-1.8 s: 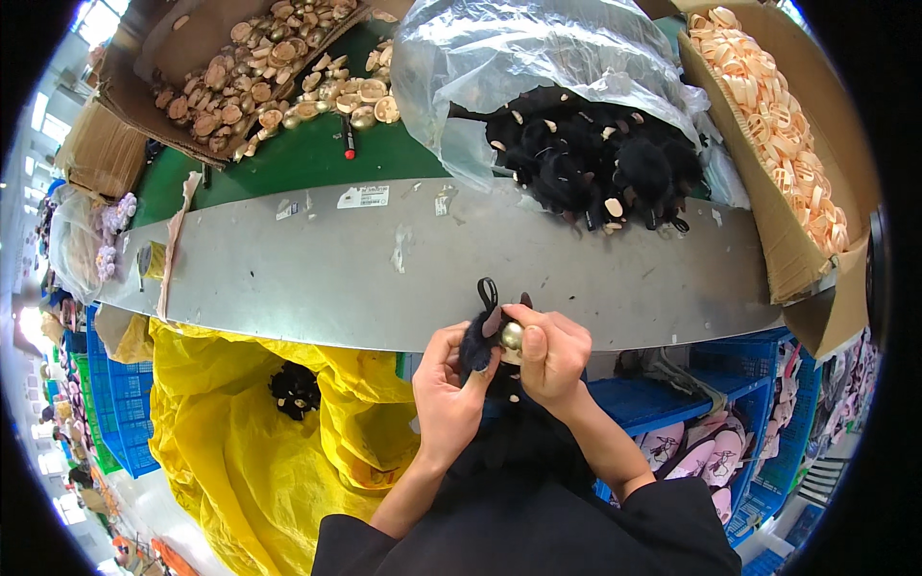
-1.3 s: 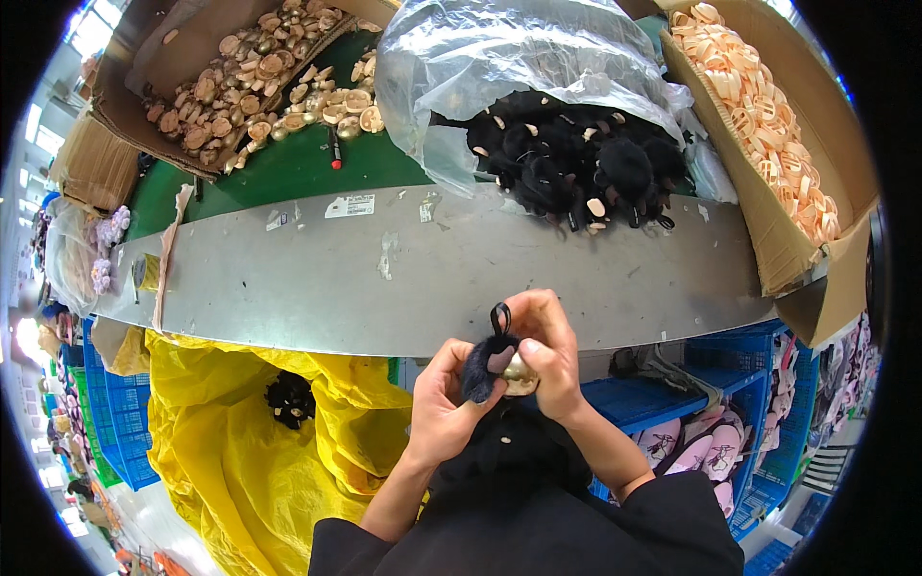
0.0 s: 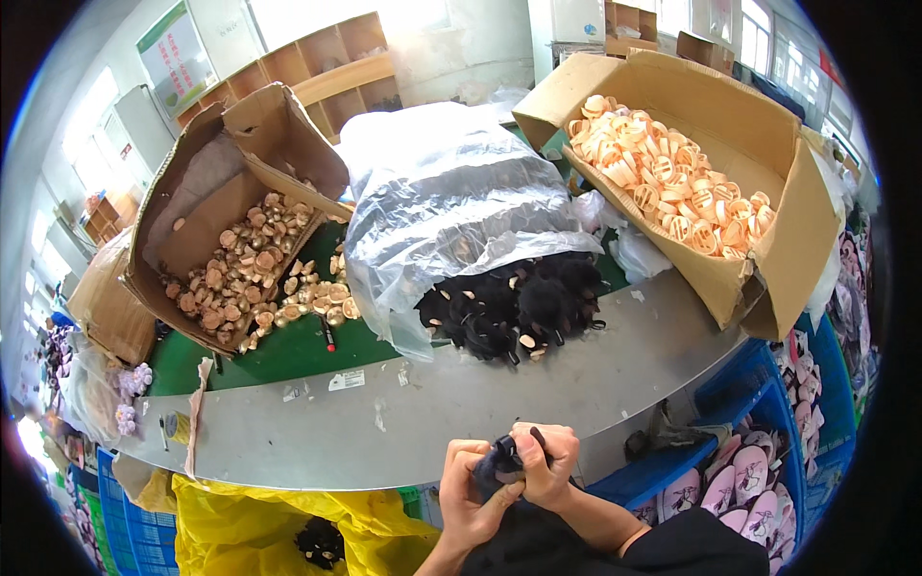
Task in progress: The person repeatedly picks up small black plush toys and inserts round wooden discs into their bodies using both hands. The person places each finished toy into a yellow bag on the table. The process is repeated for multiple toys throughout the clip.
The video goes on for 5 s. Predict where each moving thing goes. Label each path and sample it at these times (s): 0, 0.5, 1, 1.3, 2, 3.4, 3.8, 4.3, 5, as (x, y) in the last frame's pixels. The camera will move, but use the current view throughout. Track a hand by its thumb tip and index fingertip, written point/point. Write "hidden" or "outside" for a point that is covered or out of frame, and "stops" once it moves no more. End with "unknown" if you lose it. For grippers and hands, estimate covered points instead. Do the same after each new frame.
black plush toy: (498, 467) (480, 426) (432, 453) (395, 478) (435, 505) (455, 479) (462, 502) (470, 494) (458, 474)
left hand: (528, 484)/(498, 469) (489, 449)/(484, 449) (462, 464)/(442, 475) (422, 477)/(397, 482) (461, 501)/(423, 477) (469, 501)/(429, 450) (462, 503)/(439, 474) (460, 507)/(441, 472) (455, 484)/(429, 455)
right hand: (517, 435)/(527, 457) (503, 390)/(505, 417) (428, 378)/(451, 434) (409, 493)/(419, 469) (455, 518)/(456, 495) (478, 495)/(466, 490) (466, 512)/(463, 472) (596, 363)/(598, 343) (642, 202)/(641, 170)

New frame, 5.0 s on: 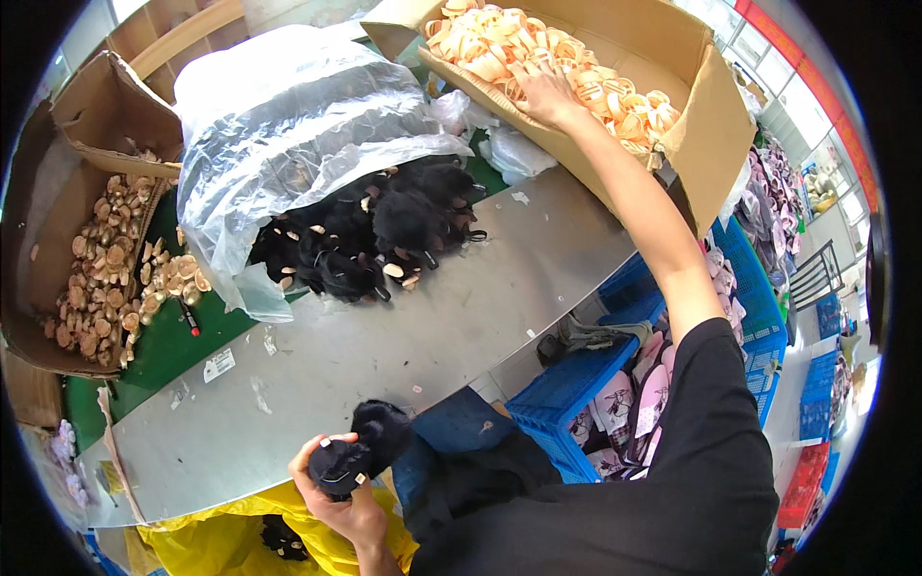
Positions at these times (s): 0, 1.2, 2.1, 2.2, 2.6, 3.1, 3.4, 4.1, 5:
black plush toy: (359, 451) (348, 474) (330, 499) (333, 495) (319, 500) (313, 513) (314, 510) (325, 495) (296, 478)
peach slotted round disc: hidden (348, 462) (320, 490) (315, 491) (306, 500) (298, 515) (296, 516) (329, 497) (296, 482)
left hand: (361, 462)/(320, 438) (361, 462)/(347, 461) (346, 490)/(331, 479) (345, 488)/(327, 476) (330, 496)/(309, 494) (327, 514)/(296, 506) (330, 507)/(290, 501) (335, 500)/(292, 494) (290, 496)/(295, 499)
right hand: (516, 96)/(514, 63) (349, 469)/(356, 447) (286, 464)/(308, 458) (281, 469)/(303, 462) (263, 476)/(292, 476) (256, 492)/(280, 491) (256, 497)/(284, 494) (278, 456)/(315, 479) (288, 491)/(323, 481)

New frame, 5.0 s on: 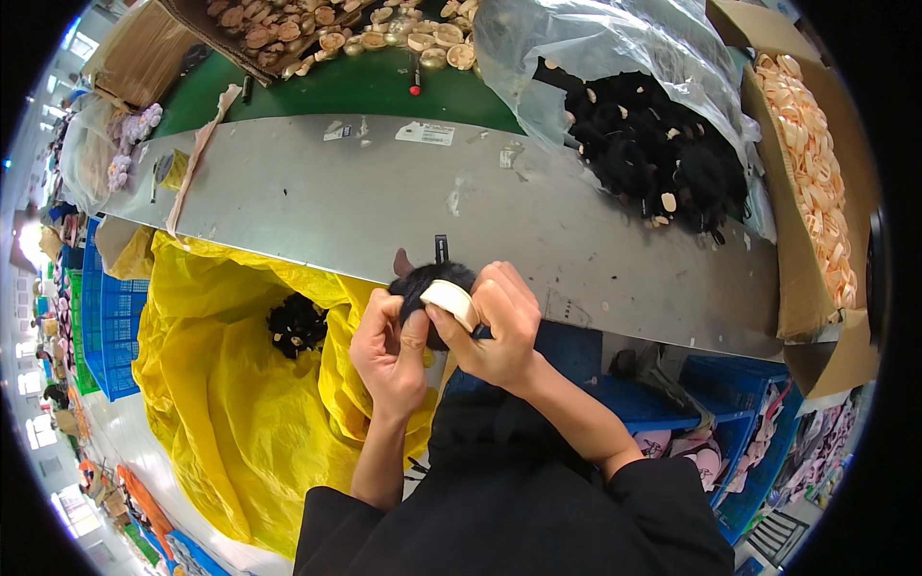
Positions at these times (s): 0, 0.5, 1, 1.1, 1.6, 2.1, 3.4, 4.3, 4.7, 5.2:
black plush toy: (425, 295) (457, 298) (444, 302) (440, 301) (292, 316) hidden hidden hidden hidden hidden
black plush toy: (624, 170) (624, 170) (624, 170) (624, 170) (624, 170) (624, 170) (624, 170) (589, 237) (530, 296) (511, 299)
gold domed disc: hidden hidden hidden hidden hidden hidden (583, 257) (597, 291) (605, 311) (584, 317)
gold domed disc: hidden hidden hidden hidden hidden hidden (529, 264) (358, 76) stops
left hand: (424, 311)/(419, 317) (473, 316)/(457, 322) (422, 296)/(423, 299) (408, 302)/(409, 304) (285, 364)/(270, 356) (365, 333)/(357, 326) (536, 266)/(542, 245) (532, 290)/(547, 238) (542, 310)/(525, 275) (495, 304)/(487, 272)
right hand: (430, 305)/(481, 323) (498, 274)/(482, 265) (463, 296)/(480, 251) (465, 295)/(478, 250) (469, 147)/(474, 125) (437, 63)/(420, 42) (581, 218)/(565, 218) (602, 240)/(604, 251) (575, 305)/(572, 286) (553, 308)/(554, 306)

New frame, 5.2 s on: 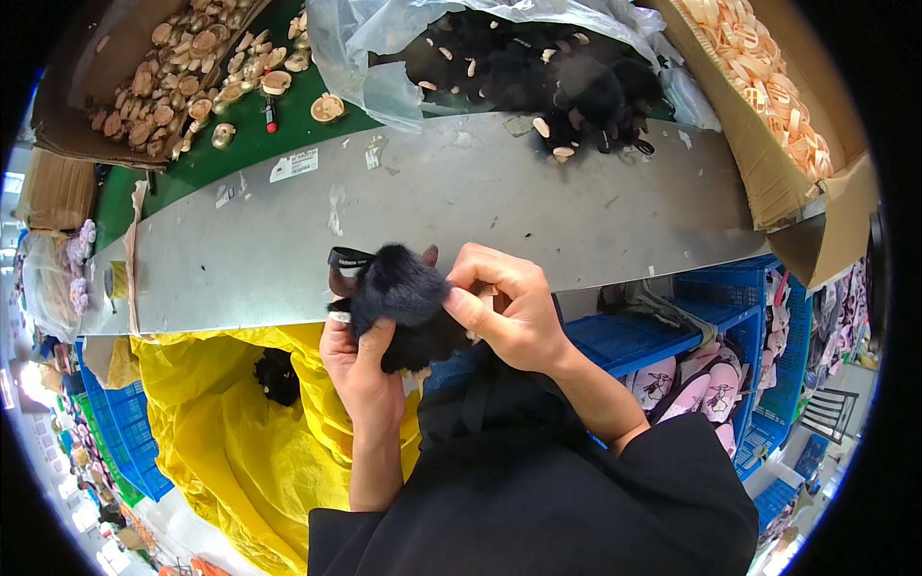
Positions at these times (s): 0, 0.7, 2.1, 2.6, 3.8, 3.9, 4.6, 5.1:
black plush toy: (402, 305) (423, 316) (435, 354) (444, 357) (448, 361) (447, 363) (446, 368) (400, 328)
gold domed disc: (487, 298) hidden hidden hidden hidden hidden hidden (498, 340)
left hand: (385, 318)/(370, 287) (381, 321)/(372, 274) (413, 356)/(405, 310) (425, 369)/(417, 319) (412, 354)/(410, 317) (403, 354)/(405, 317) (488, 382)/(443, 321) (414, 321)/(377, 274)
right hand: (445, 302)/(450, 297) (448, 283)/(447, 286) (433, 313)/(448, 325) (427, 302)/(443, 316) (445, 294)/(458, 319) (445, 297)/(460, 320) (453, 281)/(466, 300) (484, 345)/(461, 320)

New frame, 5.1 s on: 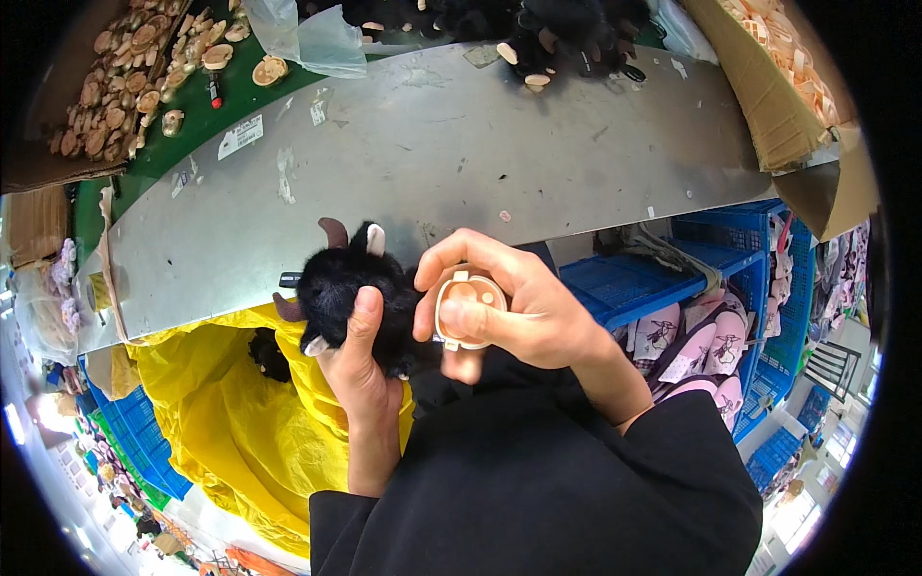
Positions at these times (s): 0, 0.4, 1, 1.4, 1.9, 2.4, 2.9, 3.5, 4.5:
black plush toy: (360, 300) (356, 304) (368, 308) (370, 311) (371, 317) (350, 293) (371, 319) (303, 340) (349, 346)
gold domed disc: (470, 307) (468, 283) (474, 295) (455, 294) (432, 305) (382, 276) (384, 285) (378, 333) (392, 327)
left hand: (373, 291)/(332, 240) (367, 291)/(328, 245) (378, 296)/(346, 247) (373, 306)/(360, 270) (398, 322)/(375, 293) (371, 313)/(368, 304) (359, 318)/(375, 302) (282, 347)/(279, 287) (346, 337)/(334, 313)
right hand: (452, 315)/(425, 285) (442, 288)/(433, 252) (444, 311)/(427, 300) (424, 301)/(409, 270) (409, 304)/(409, 271) (370, 294)/(359, 249) (371, 311)/(377, 264) (336, 354)/(317, 302) (392, 325)/(349, 303)

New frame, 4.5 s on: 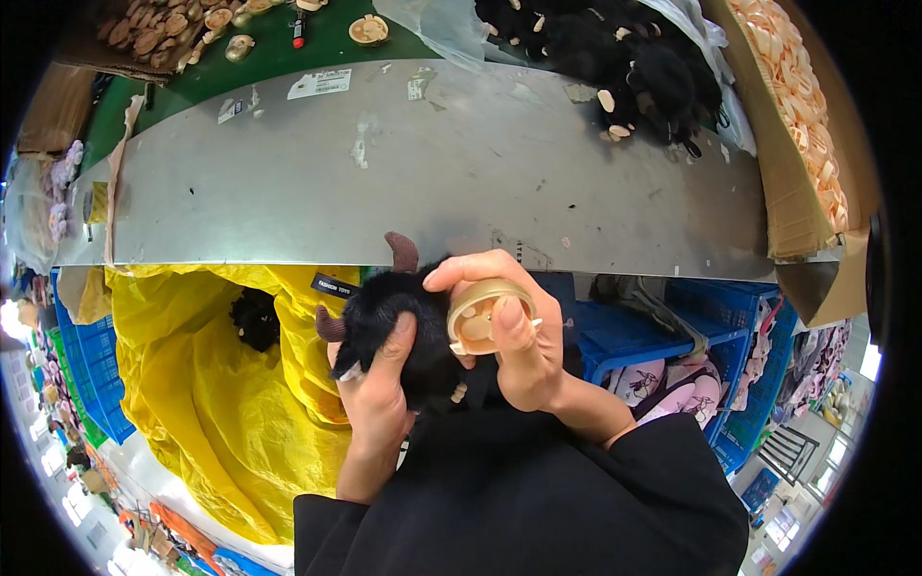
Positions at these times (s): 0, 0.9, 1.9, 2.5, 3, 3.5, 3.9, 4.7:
black plush toy: (399, 330) (392, 306) (444, 332) (448, 305) (452, 302) (469, 288) (493, 316) (527, 379)
gold domed disc: (491, 317) (437, 318) (513, 289) (517, 298) (508, 301) (503, 285) (537, 327) hidden
left hand: (401, 320)/(388, 292) (400, 304)/(398, 283) (439, 350)/(443, 289) (467, 319)/(449, 278) (460, 304)/(446, 294) (489, 299)/(460, 285) (513, 323)/(508, 303) (522, 414)/(512, 359)
right hand: (503, 315)/(437, 284) (406, 338)/(421, 255) (463, 325)/(482, 275) (529, 301)/(494, 267) (473, 324)/(505, 254) (489, 298)/(502, 234) (564, 352)/(493, 296) (508, 420)/(549, 369)

